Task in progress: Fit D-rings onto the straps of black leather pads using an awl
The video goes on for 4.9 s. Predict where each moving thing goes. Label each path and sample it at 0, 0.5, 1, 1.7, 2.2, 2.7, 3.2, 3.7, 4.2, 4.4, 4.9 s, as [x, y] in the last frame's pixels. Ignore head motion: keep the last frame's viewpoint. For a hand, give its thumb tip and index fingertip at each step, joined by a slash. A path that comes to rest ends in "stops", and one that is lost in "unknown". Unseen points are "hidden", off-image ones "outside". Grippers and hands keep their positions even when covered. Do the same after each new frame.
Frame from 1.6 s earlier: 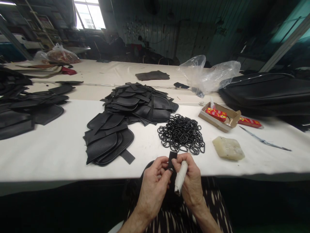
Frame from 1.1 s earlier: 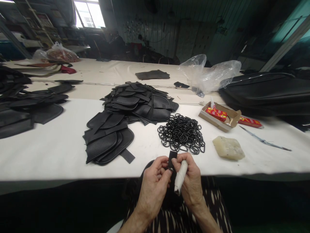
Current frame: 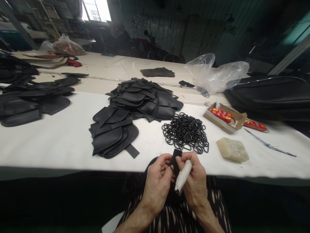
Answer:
awl with white wrapped handle: [184, 176] [188, 181] [186, 180] [181, 177] [190, 172] [180, 202] [182, 197] [180, 194] [181, 195] stops
black leather pad with strap: [172, 181] [173, 185] [172, 184] [173, 180] [173, 174] [172, 169] [171, 168] [171, 171] stops
black metal D-ring: [173, 168] [175, 171] [176, 171] [174, 168] [179, 161] [173, 169] [172, 167] hidden hidden hidden hidden
left hand: [174, 165]/[176, 159] [174, 169]/[174, 160] [177, 168]/[175, 161] [175, 168]/[173, 160] [170, 168]/[170, 169] [171, 163]/[176, 170] [178, 167]/[181, 174] [173, 169]/[179, 170] [177, 172]/[184, 176] [177, 172]/[183, 179] [178, 174]/[180, 186]
right hand: [178, 159]/[182, 166] [181, 163]/[184, 169] [182, 164]/[183, 170] [180, 164]/[182, 169] [184, 156]/[189, 162] [178, 182]/[174, 187] [180, 179]/[176, 180] [179, 179]/[178, 185] stops

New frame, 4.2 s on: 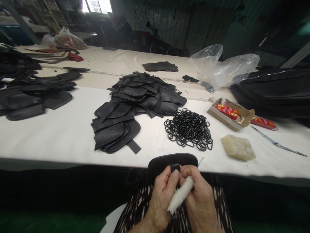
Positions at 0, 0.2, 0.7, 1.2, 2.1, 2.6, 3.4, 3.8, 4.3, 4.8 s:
awl with white wrapped handle: [183, 192] [183, 191] [184, 190] [189, 193] [180, 208] [182, 210] [183, 210] [192, 208] [242, 197] [236, 182]
black leather pad with strap: [173, 168] [173, 168] [173, 169] [173, 169] [173, 167] [172, 168] [173, 168] [173, 167] [173, 169] [174, 162]
left hand: [179, 169]/[186, 173] [179, 169]/[185, 176] [180, 170]/[182, 183] [176, 167]/[182, 178] [177, 168]/[183, 171] [177, 167]/[185, 174] [177, 166]/[184, 174] [176, 166]/[185, 173] [178, 167]/[184, 175] [179, 160]/[184, 169]
right hand: [182, 175]/[180, 181] [183, 175]/[180, 180] [181, 175]/[180, 180] [182, 177]/[184, 182] [176, 186]/[175, 186] [177, 188]/[176, 189] [177, 190]/[177, 194] [181, 189]/[183, 196] [221, 180]/[204, 177] [209, 163]/[210, 174]

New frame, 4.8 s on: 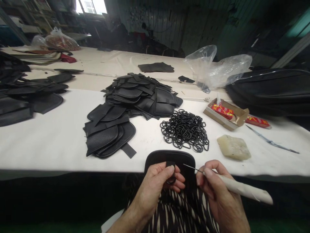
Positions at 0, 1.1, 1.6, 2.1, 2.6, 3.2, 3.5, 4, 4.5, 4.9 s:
awl with white wrapped handle: [232, 185] [277, 173] [271, 170] [284, 178] [257, 184] [218, 180] [214, 178] [211, 177] [212, 178] [213, 180]
black leather pad with strap: [170, 166] hidden hidden hidden [170, 167] [171, 171] stops
right hand: [206, 166]/[206, 178] [256, 154]/[255, 164] [252, 151]/[250, 160] [257, 157]/[254, 163] [235, 167]/[234, 175] [203, 167]/[201, 177] [199, 166]/[199, 177] [196, 166]/[196, 176] [195, 168]/[197, 177] [196, 169]/[198, 180]

